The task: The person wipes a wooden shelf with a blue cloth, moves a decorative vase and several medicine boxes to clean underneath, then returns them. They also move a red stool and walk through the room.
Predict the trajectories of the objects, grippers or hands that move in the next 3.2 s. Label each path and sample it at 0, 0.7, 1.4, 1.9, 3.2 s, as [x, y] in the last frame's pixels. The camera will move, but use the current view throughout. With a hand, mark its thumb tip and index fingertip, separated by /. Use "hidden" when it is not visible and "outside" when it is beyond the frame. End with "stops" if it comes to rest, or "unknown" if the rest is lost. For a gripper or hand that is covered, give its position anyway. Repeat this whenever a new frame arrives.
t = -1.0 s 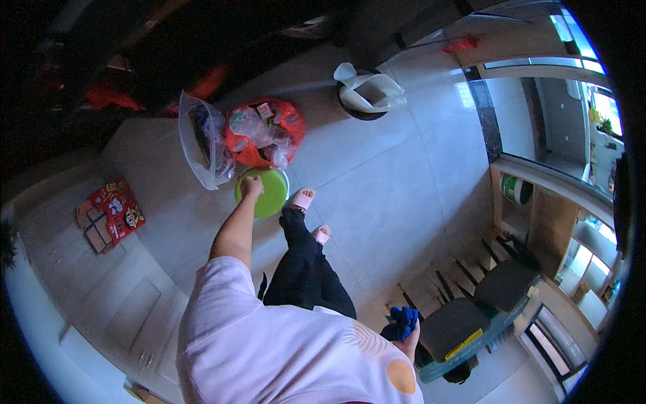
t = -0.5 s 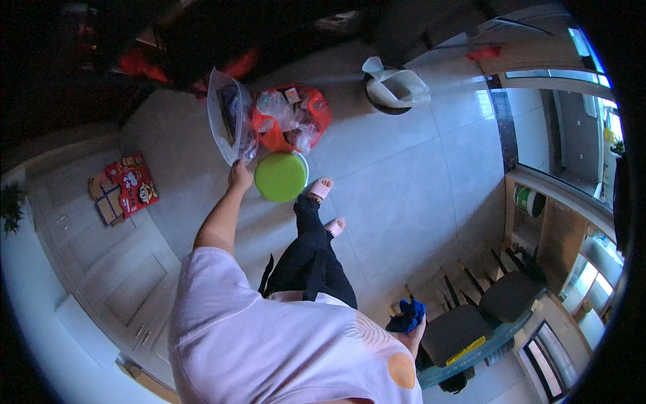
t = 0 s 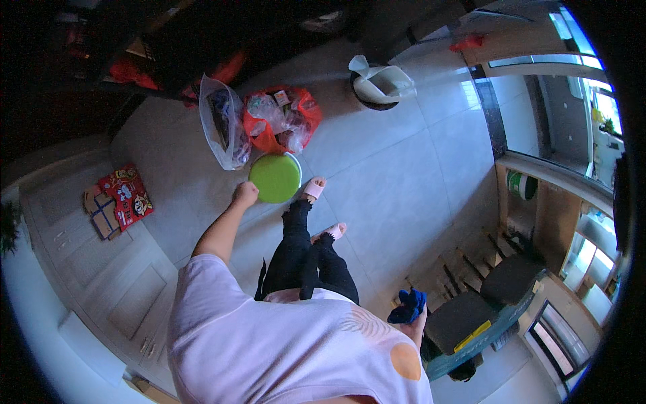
blue cloth: [408, 306] [414, 294] [412, 282] [408, 285] [389, 321]
left hand: [255, 182]/[252, 185] [204, 135]/[197, 139] [233, 136]/[224, 130] [234, 145]/[232, 145] [289, 199]/[284, 209]
right hand: [422, 297]/[412, 292] [428, 281]/[416, 278] [427, 268]/[413, 266] [420, 272]/[409, 270] [403, 327]/[397, 314]

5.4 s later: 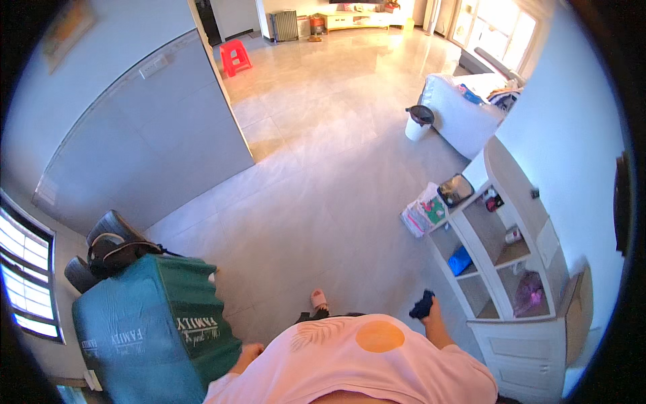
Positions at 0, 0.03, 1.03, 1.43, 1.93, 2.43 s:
blue cloth: [422, 305] [424, 302] [350, 106] [371, 114] [292, 52] [258, 52]
left hand: [262, 339]/[262, 343] [261, 327]/[261, 330] [263, 193]/[264, 194] [251, 105]/[248, 106] [252, 101]/[252, 103] [263, 29]/[264, 29]
right hand: [434, 296]/[426, 297] [434, 295]/[427, 296] [356, 100]/[349, 100] [371, 108]/[370, 110] [295, 49]/[291, 50] [257, 49]/[257, 53]

